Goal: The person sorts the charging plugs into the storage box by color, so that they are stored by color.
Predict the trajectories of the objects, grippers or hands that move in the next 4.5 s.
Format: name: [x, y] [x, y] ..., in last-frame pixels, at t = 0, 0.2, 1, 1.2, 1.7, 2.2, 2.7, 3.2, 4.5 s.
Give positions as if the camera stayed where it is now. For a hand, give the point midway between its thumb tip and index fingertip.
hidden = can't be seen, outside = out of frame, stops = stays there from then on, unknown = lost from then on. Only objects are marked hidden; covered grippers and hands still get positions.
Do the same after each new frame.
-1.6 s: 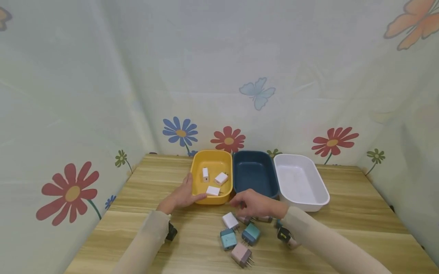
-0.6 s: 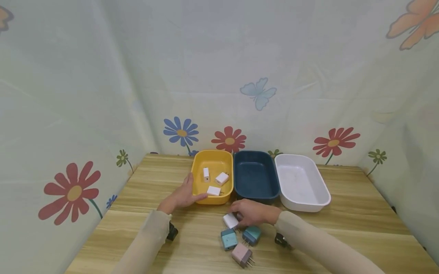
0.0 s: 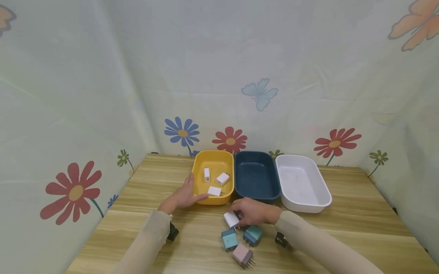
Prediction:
white charging plug: [231, 220] [231, 219] [232, 212] [232, 209] [232, 199] [231, 191] [228, 185] [223, 183] [214, 183]
right hand: [227, 217] [227, 217] [228, 209] [228, 207] [229, 198] [229, 190] [225, 183] [219, 182] [211, 182]

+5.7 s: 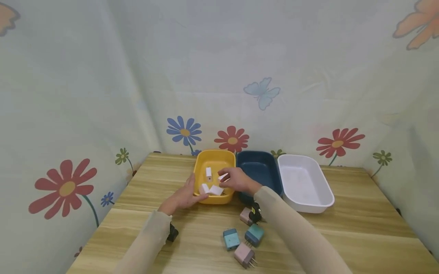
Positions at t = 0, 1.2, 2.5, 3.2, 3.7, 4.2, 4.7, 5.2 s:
pink charging plug: [297, 241] [297, 241] [297, 241] [297, 241] [296, 239] [297, 240] [296, 240] [293, 223]
left hand: [198, 182] [198, 181] [236, 187] [239, 183] unknown
right hand: [214, 178] [237, 177] [274, 195] [286, 222] [289, 232] [288, 236] [289, 237] [286, 222]

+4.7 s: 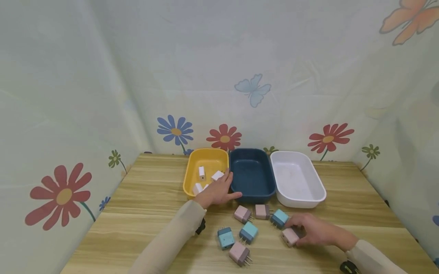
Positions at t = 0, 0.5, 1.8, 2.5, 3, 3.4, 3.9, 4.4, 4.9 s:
pink charging plug: [290, 237] [287, 220] [266, 182] [262, 175] [259, 171] [258, 171] [258, 171] [256, 179] [257, 181]
right hand: [283, 234] [280, 218] [261, 182] [258, 176] [255, 172] [254, 173] [254, 173] [254, 171] [257, 170]

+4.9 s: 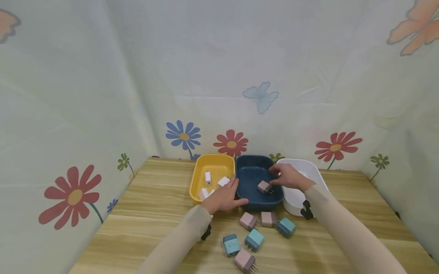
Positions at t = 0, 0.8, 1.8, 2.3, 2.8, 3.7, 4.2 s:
pink charging plug: [244, 260] [244, 260] [244, 260] [244, 260] [243, 260] [243, 259] [251, 241]
right hand: [264, 176] [259, 195] [244, 240] [240, 252] [240, 255] [239, 254] [246, 237]

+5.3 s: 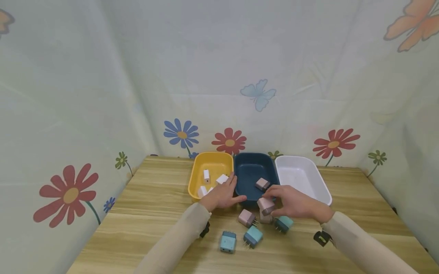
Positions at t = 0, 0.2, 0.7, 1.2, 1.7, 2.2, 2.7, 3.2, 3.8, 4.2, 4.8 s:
pink charging plug: [265, 205] [268, 198] [269, 184] [266, 180] [263, 178] [260, 176] [255, 175] [252, 175] [249, 180] stops
right hand: [260, 205] [262, 198] [262, 187] [260, 180] [257, 179] [254, 177] [249, 176] [247, 175] [247, 172] [250, 170] [256, 180]

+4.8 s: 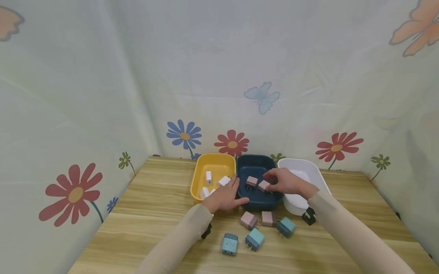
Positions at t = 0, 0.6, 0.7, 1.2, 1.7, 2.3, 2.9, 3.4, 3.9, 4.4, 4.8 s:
pink charging plug: [268, 218] [268, 218] [268, 218] [268, 218] [268, 218] [267, 219] [267, 222] [267, 223] [266, 222] [269, 213] [271, 204]
right hand: [258, 182] [265, 199] [265, 202] [266, 212] [264, 216] [261, 218] [259, 222] [259, 222] [260, 221] [262, 212] [264, 203]

